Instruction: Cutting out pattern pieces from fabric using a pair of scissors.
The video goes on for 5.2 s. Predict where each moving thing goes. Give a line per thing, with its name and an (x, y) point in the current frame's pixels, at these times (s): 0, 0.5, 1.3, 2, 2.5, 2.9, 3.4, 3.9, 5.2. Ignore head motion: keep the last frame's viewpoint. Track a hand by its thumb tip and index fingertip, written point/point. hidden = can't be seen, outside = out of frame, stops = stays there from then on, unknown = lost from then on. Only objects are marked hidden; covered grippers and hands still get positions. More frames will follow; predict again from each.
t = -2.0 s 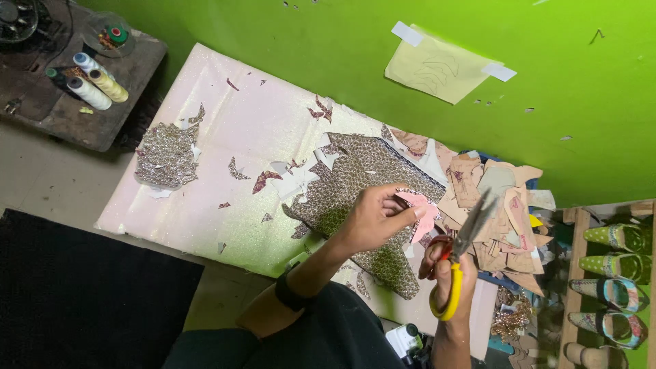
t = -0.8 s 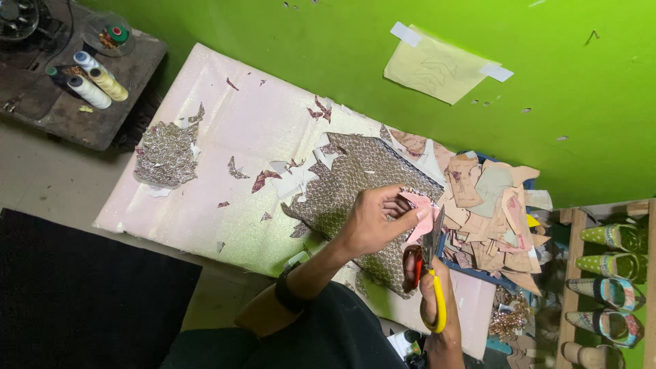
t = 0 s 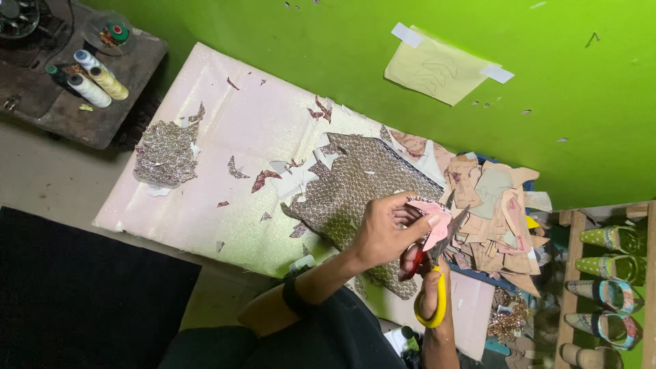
scissors with yellow and red handles: (433, 258) (434, 258) (472, 255) (427, 266) (422, 270) (424, 270) (425, 271) (427, 272) (429, 256)
pink pattern template with patterned fabric piece: (436, 218) (437, 218) (424, 235) (411, 215) (412, 224) (413, 225) (412, 227) (414, 230) (392, 222)
left hand: (433, 220)/(429, 214) (432, 218)/(433, 212) (425, 240)/(420, 230) (411, 213)/(412, 207) (410, 222)/(404, 206) (411, 225)/(405, 210) (410, 227)/(407, 212) (412, 231)/(411, 215) (399, 225)/(398, 219)
right hand: (440, 277)/(410, 260) (440, 276)/(412, 272) (431, 247)/(445, 244) (426, 274)/(408, 264) (422, 280)/(403, 272) (422, 283)/(405, 277) (424, 286)/(409, 279) (431, 294)/(410, 276) (412, 254)/(419, 260)

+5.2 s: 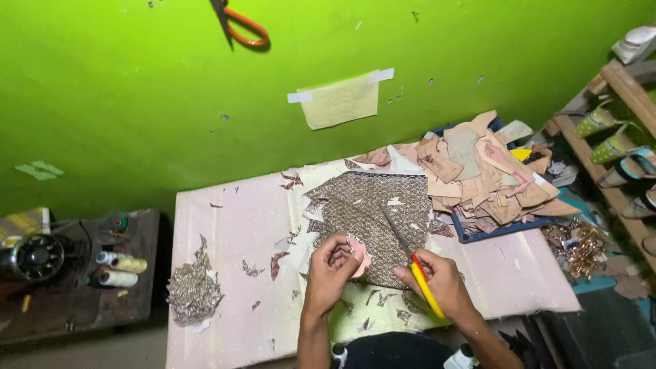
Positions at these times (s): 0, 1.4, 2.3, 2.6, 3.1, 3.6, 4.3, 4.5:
scissors with yellow and red handles: (414, 261) (554, 274) (591, 257) (578, 242) (564, 229) (541, 229) (547, 227) (539, 228)
pink pattern template with patterned fabric piece: (358, 255) (523, 235) (588, 227) (578, 210) (556, 194) (547, 192) stops
left hand: (364, 254)/(362, 250) (523, 243)/(513, 231) (591, 227)/(576, 215) (579, 213)/(562, 197) (559, 199)/(542, 182) (549, 194)/(533, 179) stops
right hand: (398, 268)/(410, 269) (565, 290)/(536, 278) (609, 270)/(568, 264) (600, 257)/(563, 251) (583, 243)/(548, 241) (552, 241)/(535, 239) (575, 237)/(529, 239) (562, 237)/(522, 239)

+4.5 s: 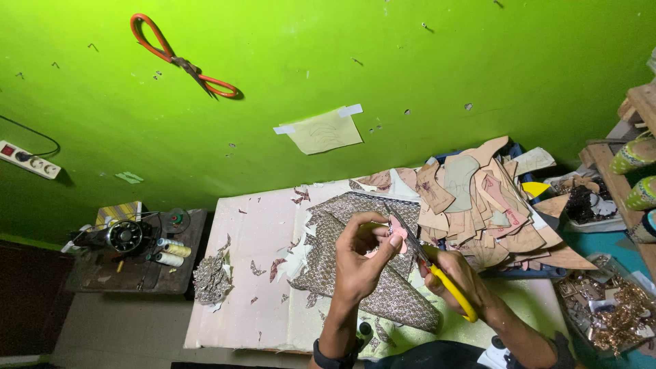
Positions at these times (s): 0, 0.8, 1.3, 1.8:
scissors with yellow and red handles: (428, 263) (459, 241) (455, 251) (460, 245)
pink pattern template with patterned fabric piece: (398, 235) (414, 251) (417, 265) (421, 259)
left hand: (396, 237)/(386, 219) (408, 254)/(402, 234) (415, 280)/(414, 245) (415, 271)/(404, 227)
right hand: (427, 276)/(426, 271) (429, 263)/(436, 248) (428, 270)/(436, 255) (430, 260)/(438, 251)

